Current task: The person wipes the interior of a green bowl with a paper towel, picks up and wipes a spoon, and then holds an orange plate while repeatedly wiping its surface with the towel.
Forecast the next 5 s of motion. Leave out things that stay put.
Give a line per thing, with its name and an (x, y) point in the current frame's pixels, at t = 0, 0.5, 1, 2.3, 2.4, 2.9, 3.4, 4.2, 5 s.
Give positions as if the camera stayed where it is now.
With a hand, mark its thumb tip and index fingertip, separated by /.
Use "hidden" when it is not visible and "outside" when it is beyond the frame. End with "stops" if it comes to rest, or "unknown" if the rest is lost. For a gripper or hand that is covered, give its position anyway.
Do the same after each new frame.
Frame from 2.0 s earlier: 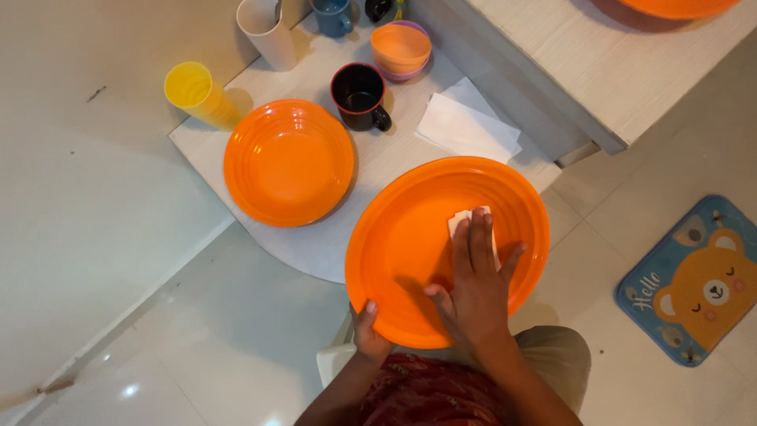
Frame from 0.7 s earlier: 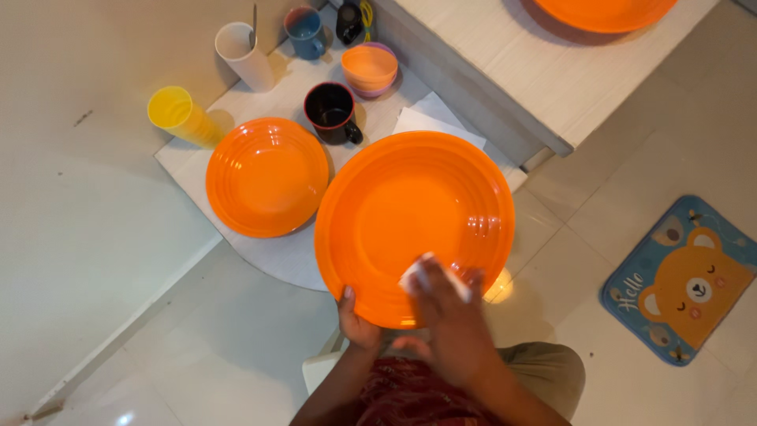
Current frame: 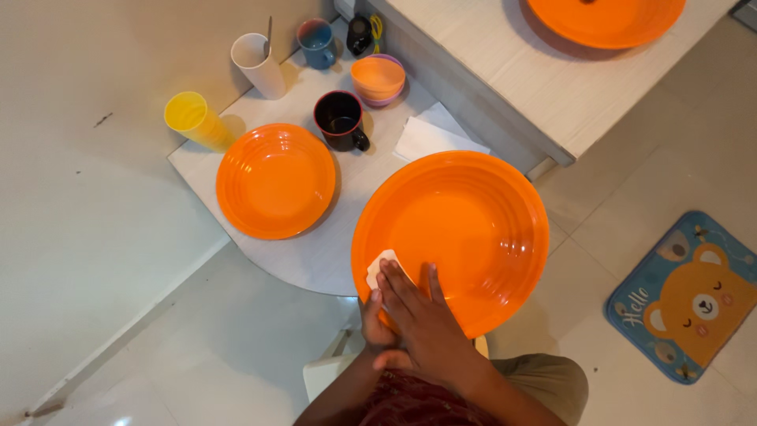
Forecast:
large orange plate: (450, 244) (455, 247) (429, 232) (427, 231) (429, 230) (423, 228) (425, 234) (436, 253) (429, 274)
folded white paper towel: (386, 271) (384, 277) (403, 301) (450, 291) (450, 290) (445, 288) (445, 289) (417, 241) (377, 249)
left hand: (373, 292)/(394, 269) (376, 293)/(398, 273) (348, 279)/(365, 256) (338, 279)/(365, 251) (339, 280)/(366, 251) (342, 284)/(366, 254) (347, 285)/(368, 257) (351, 297)/(375, 276) (341, 298)/(375, 308)
right hand: (370, 365)/(381, 279) (383, 366)/(379, 288) (393, 384)/(395, 304) (434, 327)/(432, 292) (432, 327)/(431, 291) (422, 334)/(429, 287) (414, 339)/(428, 290) (386, 293)/(412, 240) (342, 304)/(376, 243)

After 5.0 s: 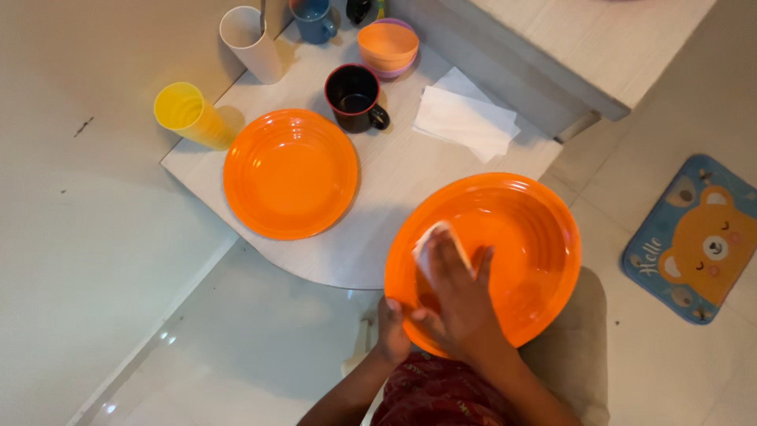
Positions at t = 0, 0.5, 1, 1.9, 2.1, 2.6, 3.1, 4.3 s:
large orange plate: (483, 264) (471, 267) (481, 267) (505, 267) (506, 266) (502, 262) (488, 256) (479, 245)
folded white paper towel: (439, 247) (431, 229) (453, 224) (486, 227) (508, 215) (537, 218) (540, 219) (508, 310)
left hand: (392, 300)/(424, 304) (377, 311)/(421, 309) (391, 311)/(422, 291) (424, 312)/(444, 285) (426, 308)/(444, 281) (417, 300)/(442, 278) (407, 299)/(433, 275) (399, 292)/(420, 264)
right hand: (410, 312)/(435, 240) (397, 317)/(417, 235) (415, 302)/(441, 224) (451, 294)/(474, 228) (466, 270)/(499, 212) (479, 270)/(520, 215) (489, 270)/(529, 216) (481, 394)/(491, 312)

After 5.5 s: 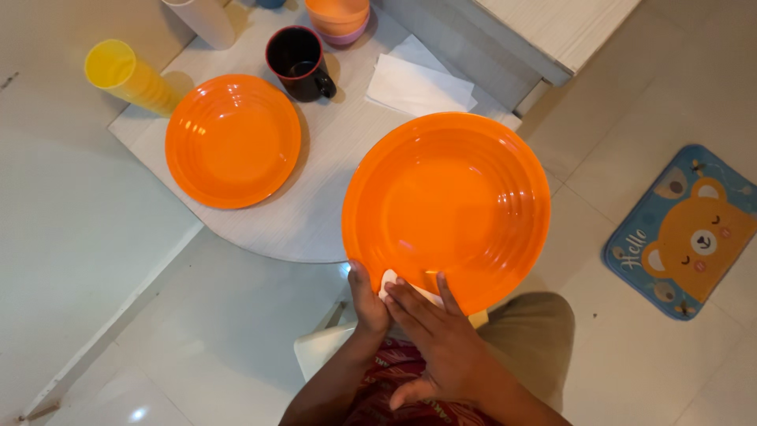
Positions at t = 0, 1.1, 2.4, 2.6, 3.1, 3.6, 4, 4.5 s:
large orange plate: (446, 217) (453, 217) (457, 230) (444, 230) (437, 229) (420, 228) (424, 226) (429, 229)
folded white paper towel: (402, 290) (408, 286) (430, 250) (405, 268) (403, 255) (394, 258) (392, 249) (404, 252)
left hand: (347, 264)/(385, 248) (354, 271)/(386, 248) (363, 283)/(395, 262) (352, 280)/(383, 257) (346, 282)/(380, 258) (336, 286)/(362, 260) (353, 296)/(360, 266) (343, 287)/(374, 261)
right hand: (391, 409)/(391, 295) (391, 386)/(396, 294) (384, 330)/(419, 249) (372, 360)/(395, 270) (375, 342)/(393, 259) (373, 332)/(383, 261) (367, 322)/(384, 255) (370, 329)/(393, 258)

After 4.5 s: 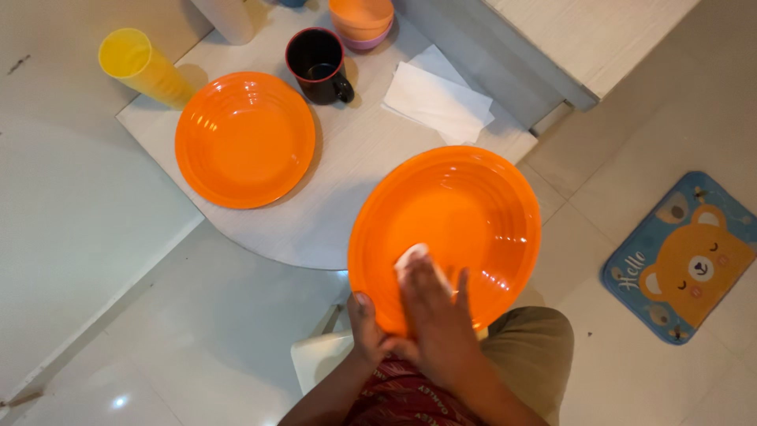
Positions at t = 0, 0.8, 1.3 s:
large orange plate: (445, 241) (469, 254) (471, 257)
folded white paper towel: (419, 265) (436, 267) (431, 275)
left hand: (353, 299)/(385, 270) (377, 297)/(404, 271) (379, 298)/(403, 280)
right hand: (380, 344)/(407, 270) (411, 344)/(433, 268) (403, 356)/(426, 276)

